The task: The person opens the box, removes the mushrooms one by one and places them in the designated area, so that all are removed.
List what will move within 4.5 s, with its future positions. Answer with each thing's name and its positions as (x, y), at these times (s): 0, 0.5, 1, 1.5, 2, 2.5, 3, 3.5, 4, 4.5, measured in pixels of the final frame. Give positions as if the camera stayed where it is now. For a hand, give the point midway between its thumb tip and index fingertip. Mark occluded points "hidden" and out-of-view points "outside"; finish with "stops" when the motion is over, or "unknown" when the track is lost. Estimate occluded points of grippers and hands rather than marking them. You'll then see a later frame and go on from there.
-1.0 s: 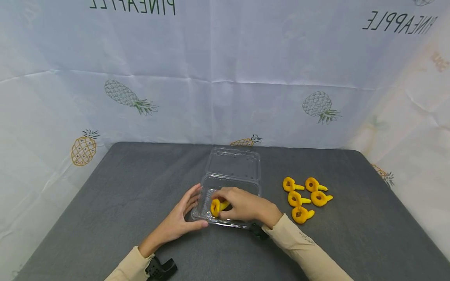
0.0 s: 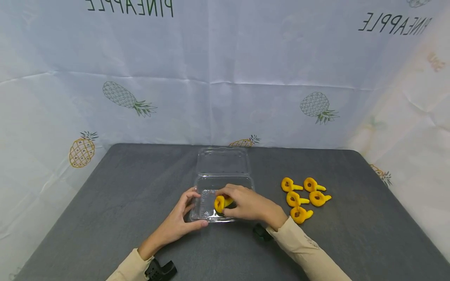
yellow toy mushroom: (222, 204) (225, 202) (232, 200) (243, 198) (257, 196) (269, 199) (283, 201) (300, 204) (318, 201) (323, 205)
right hand: (219, 206) (222, 204) (229, 201) (241, 200) (254, 198) (268, 200) (282, 203) (298, 206) (318, 204) (323, 208)

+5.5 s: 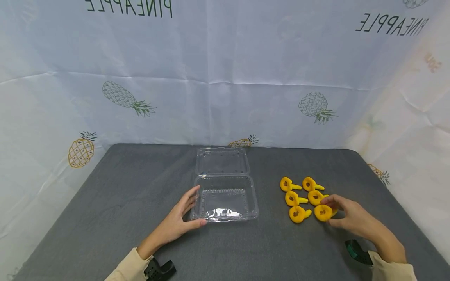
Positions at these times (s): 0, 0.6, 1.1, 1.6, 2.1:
right hand: (326, 216) (326, 215) (324, 214) (324, 213) (321, 207)

